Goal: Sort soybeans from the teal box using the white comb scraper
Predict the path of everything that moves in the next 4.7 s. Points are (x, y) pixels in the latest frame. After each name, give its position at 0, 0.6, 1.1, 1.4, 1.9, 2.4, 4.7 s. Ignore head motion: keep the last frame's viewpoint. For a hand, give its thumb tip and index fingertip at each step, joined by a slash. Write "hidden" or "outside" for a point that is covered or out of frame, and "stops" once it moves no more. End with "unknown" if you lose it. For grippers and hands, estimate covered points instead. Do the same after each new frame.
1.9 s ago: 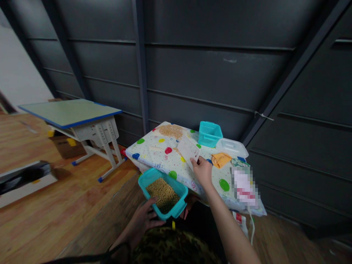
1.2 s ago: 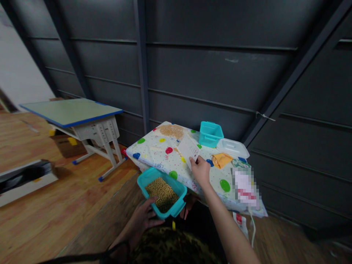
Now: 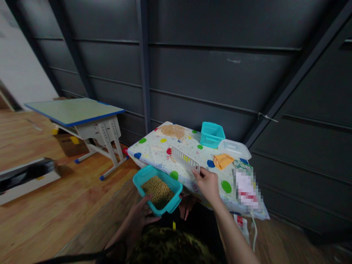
white slotted comb scraper: (185, 159) (179, 176) (189, 144) (187, 145) (182, 141) (180, 146) (182, 169)
right hand: (193, 168)/(196, 179) (191, 184)/(188, 192) (196, 153)/(196, 159) (193, 154)/(194, 160) (189, 148)/(191, 154) (189, 152)/(195, 157) (189, 181)/(186, 187)

